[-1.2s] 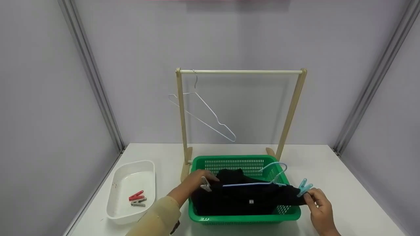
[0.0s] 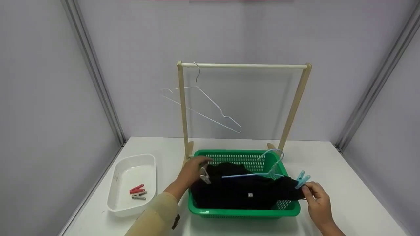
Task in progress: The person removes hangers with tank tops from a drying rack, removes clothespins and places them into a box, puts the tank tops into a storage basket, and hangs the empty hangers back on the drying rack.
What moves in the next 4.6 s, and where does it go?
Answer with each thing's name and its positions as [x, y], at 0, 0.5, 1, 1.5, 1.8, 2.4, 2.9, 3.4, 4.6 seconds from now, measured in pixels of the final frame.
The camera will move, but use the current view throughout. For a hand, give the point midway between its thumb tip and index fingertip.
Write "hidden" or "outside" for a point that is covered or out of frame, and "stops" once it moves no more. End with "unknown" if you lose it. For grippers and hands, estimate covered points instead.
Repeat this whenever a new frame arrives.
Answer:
gray clothespin: [205, 176] [205, 176] [205, 176] [204, 174] [204, 176] [203, 178] [203, 179] [201, 178] [150, 168]

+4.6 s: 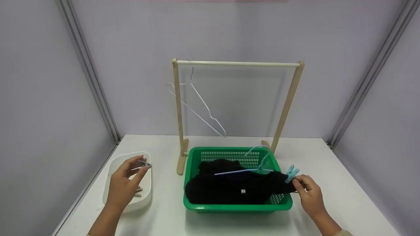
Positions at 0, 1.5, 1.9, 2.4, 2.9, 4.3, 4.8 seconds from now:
gray clothespin: [145, 165] [129, 186] [130, 187] hidden hidden hidden hidden
left hand: [144, 163] [132, 184] [132, 185] [134, 189] [135, 194] [138, 178] [148, 161]

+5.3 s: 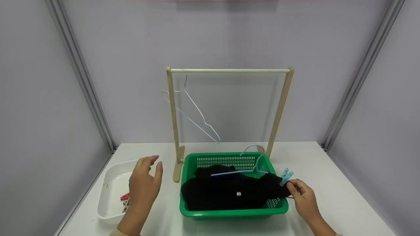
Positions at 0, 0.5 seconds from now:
left hand: [158, 160] [176, 155]

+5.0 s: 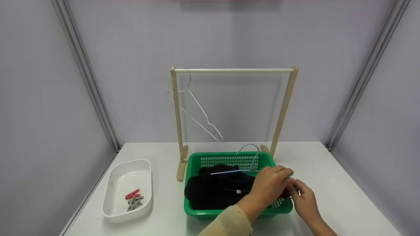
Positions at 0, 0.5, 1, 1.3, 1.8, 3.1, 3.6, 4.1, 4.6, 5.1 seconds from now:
light blue clothespin: [290, 175] [289, 172] [285, 173] [282, 173] [275, 172] [213, 165] [172, 167] [143, 170] [129, 179] [124, 187]
left hand: [292, 174] [293, 173] [291, 172] [289, 172] [282, 170] [216, 163] [174, 165] [145, 169] [132, 177] [125, 184]

